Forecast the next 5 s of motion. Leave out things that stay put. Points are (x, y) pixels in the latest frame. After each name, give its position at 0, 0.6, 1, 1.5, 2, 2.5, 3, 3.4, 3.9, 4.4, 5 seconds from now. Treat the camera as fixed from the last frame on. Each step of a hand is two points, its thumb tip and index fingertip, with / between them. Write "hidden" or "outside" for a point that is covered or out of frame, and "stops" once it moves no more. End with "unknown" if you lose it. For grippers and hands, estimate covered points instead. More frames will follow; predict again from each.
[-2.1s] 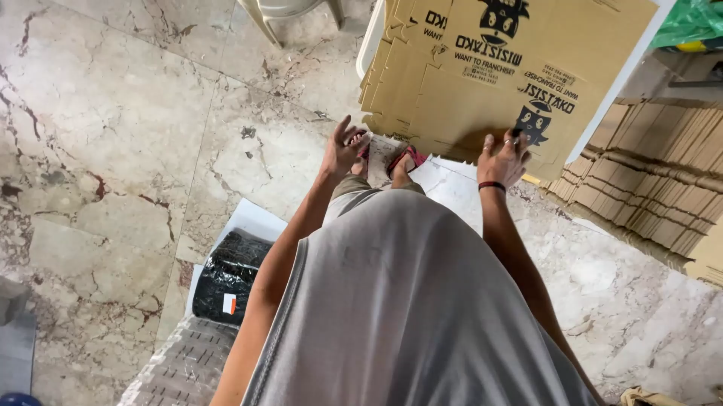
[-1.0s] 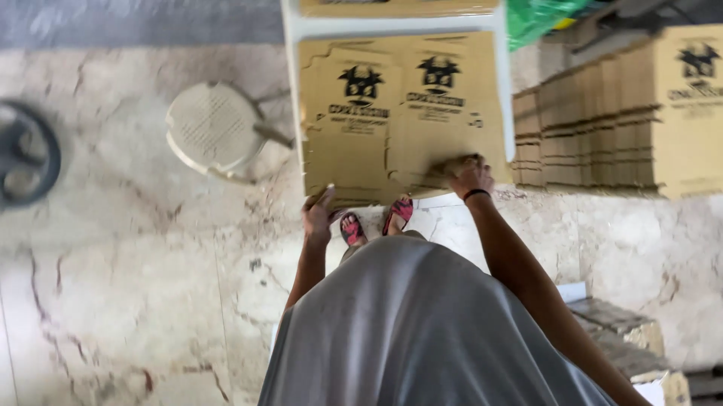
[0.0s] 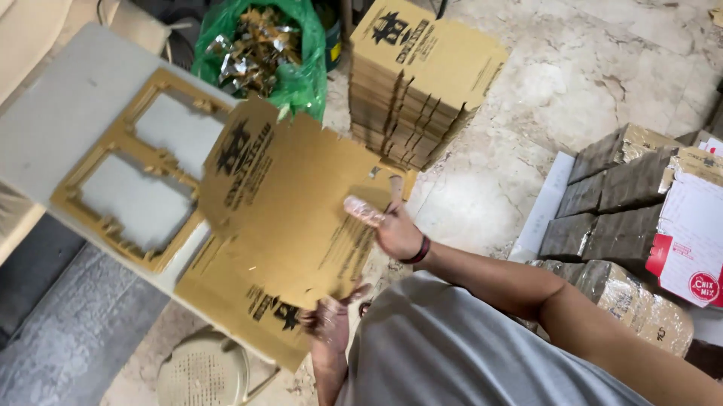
bundle of printed die-cut cardboard box blanks: (299, 203) (401, 49) (426, 64) (421, 64) (427, 60) (430, 67) (436, 55) (428, 53) stops
left hand: (350, 286)/(348, 304) (330, 73)/(305, 72) (375, 89)/(334, 84) (347, 76)/(347, 38) (356, 71)/(346, 26) (356, 70)/(349, 42) (370, 42)/(373, 30) (347, 56)/(355, 15) (372, 62)/(364, 31) (374, 98)/(376, 74) (484, 66)/(484, 23)
right hand: (358, 211)/(348, 192) (482, 55)/(479, 41) (496, 60)/(511, 91) (474, 46)/(478, 32) (432, 16)/(433, 8) (437, 15)/(438, 3) (514, 42)/(506, 44) (505, 45)/(511, 47) (492, 33)/(481, 20) (467, 52)/(446, 51) (507, 42)/(503, 58)

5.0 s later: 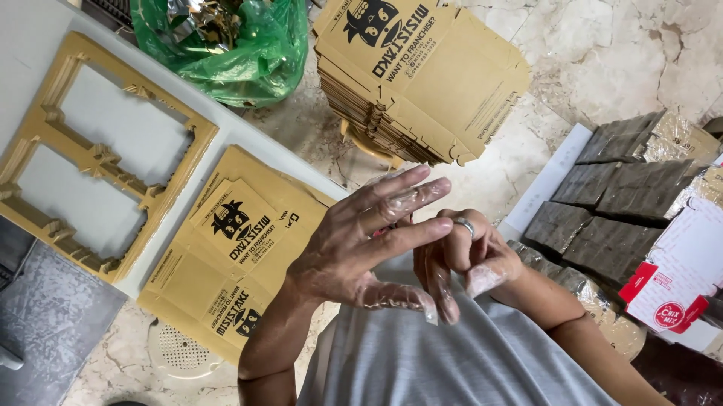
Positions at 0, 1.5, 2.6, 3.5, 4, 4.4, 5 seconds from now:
single printed die-cut cardboard box blank: (260, 242) (260, 242) (260, 242) (259, 253) outside outside outside
left hand: (430, 306)/(447, 225) (407, 129)/(365, 118) (317, 298)/(329, 327) (298, 272)/(277, 263) outside outside outside
right hand: (467, 286)/(467, 273) (484, 9)/outside (625, 47)/(603, 59) (611, 68)/(601, 82) (677, 37)/(657, 61) outside outside

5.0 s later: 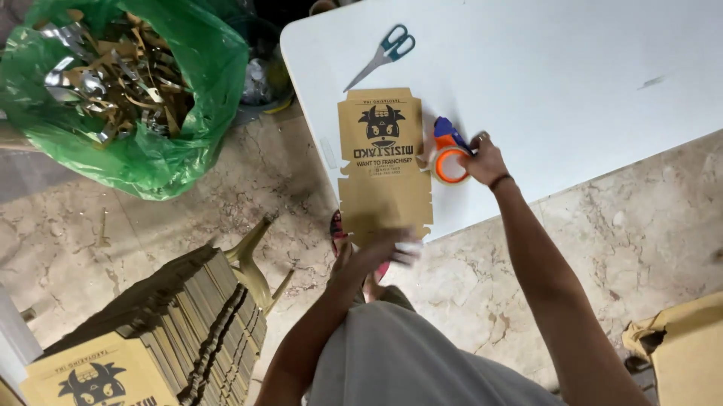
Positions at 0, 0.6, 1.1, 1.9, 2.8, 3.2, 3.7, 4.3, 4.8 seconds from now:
blue and orange tape dispenser: (451, 152) (443, 255) (467, 262) (485, 185) (483, 185) (483, 185) hidden hidden hidden
left hand: (411, 229)/(416, 239) (437, 250)/(420, 233) (430, 242)/(429, 237) (560, 293)/(578, 281) outside outside outside outside outside
right hand: (456, 158)/(469, 149) (454, 277)/(449, 255) (485, 285)/(483, 261) (489, 181)/(490, 168) outside outside outside outside outside

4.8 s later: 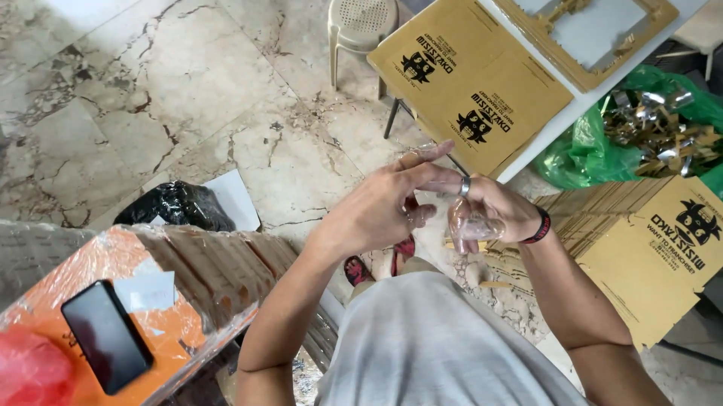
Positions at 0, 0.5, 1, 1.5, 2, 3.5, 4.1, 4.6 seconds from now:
strip of clear tape: (465, 223) (428, 119) (440, 45) (414, 36) (363, 33) (420, 35) (418, 27) (435, 4)
left hand: (432, 202)/(465, 165) (408, 122)/(434, 92) (429, 44)/(458, 18) (399, 30)/outside (370, 6)/(375, 54) (427, 12)/(443, 6) (405, 27)/(416, 24) (391, 10)/(394, 51)
right hand: (456, 234)/(415, 178) (431, 129)/(403, 132) (447, 61)/(426, 73) (414, 56)/(395, 45) (354, 50)/(353, 24) (406, 68)/(411, 69) (402, 62)/(415, 15) (403, 28)/outside

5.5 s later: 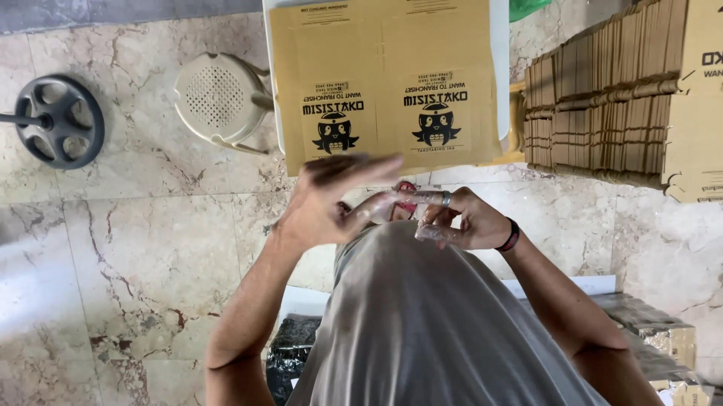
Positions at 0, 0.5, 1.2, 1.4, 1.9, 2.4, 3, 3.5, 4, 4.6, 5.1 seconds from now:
batch of large double-printed cardboard sheets: (384, 79) (384, 79) (384, 79) (384, 79) (397, 74) (386, 74) (375, 73) (371, 72) (374, 69) stops
left hand: (411, 216)/(421, 187) (395, 199)/(413, 184) (344, 192)/(364, 175) (325, 163)/(329, 140) (312, 157)/(285, 145) (300, 152)/(290, 147) (310, 155)/(294, 147) (308, 163)/(283, 148) stops
right hand: (423, 237)/(405, 209) (402, 217)/(384, 194) (390, 170)/(378, 187) (438, 190)/(423, 219) (499, 154)/(515, 151) (479, 150)/(487, 150) (484, 148)/(494, 152) (499, 148)/(494, 146) (484, 151)/(497, 147) (492, 145)/(497, 148) (494, 146)/(494, 149)

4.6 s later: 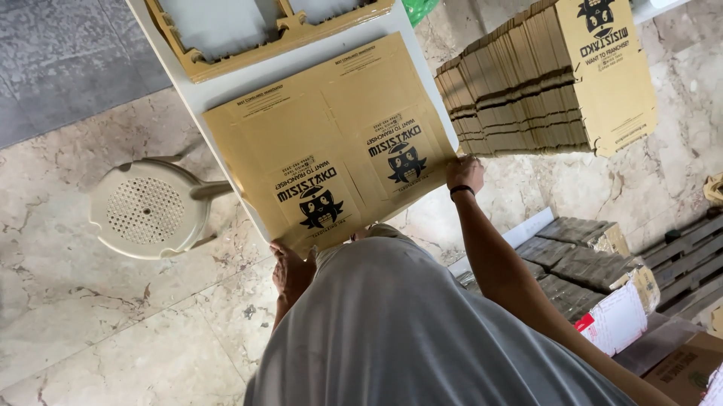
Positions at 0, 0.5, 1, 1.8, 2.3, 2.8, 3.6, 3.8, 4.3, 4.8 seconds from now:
batch of large double-printed cardboard sheets: (331, 141) (331, 137) (329, 138) (333, 146) (334, 146) (337, 148) (357, 143) (357, 146) (350, 155) (361, 151)
left hand: (315, 251)/(273, 242) (315, 251)/(273, 243) (315, 252)/(271, 243) (316, 252)/(272, 244) (317, 252)/(271, 240) (312, 257)/(272, 242) (291, 242)/(276, 240) (281, 254)/(270, 246) (293, 258)/(267, 247) (426, 199)/(435, 159)
right hand: (453, 163)/(456, 162) (456, 163)/(455, 165) (452, 165)/(455, 165) (463, 148)/(452, 151) (453, 144)/(452, 153) (447, 164)/(452, 160) (450, 174)/(444, 181) (449, 176)/(442, 185) (442, 193)/(441, 199) (440, 200)/(444, 208)

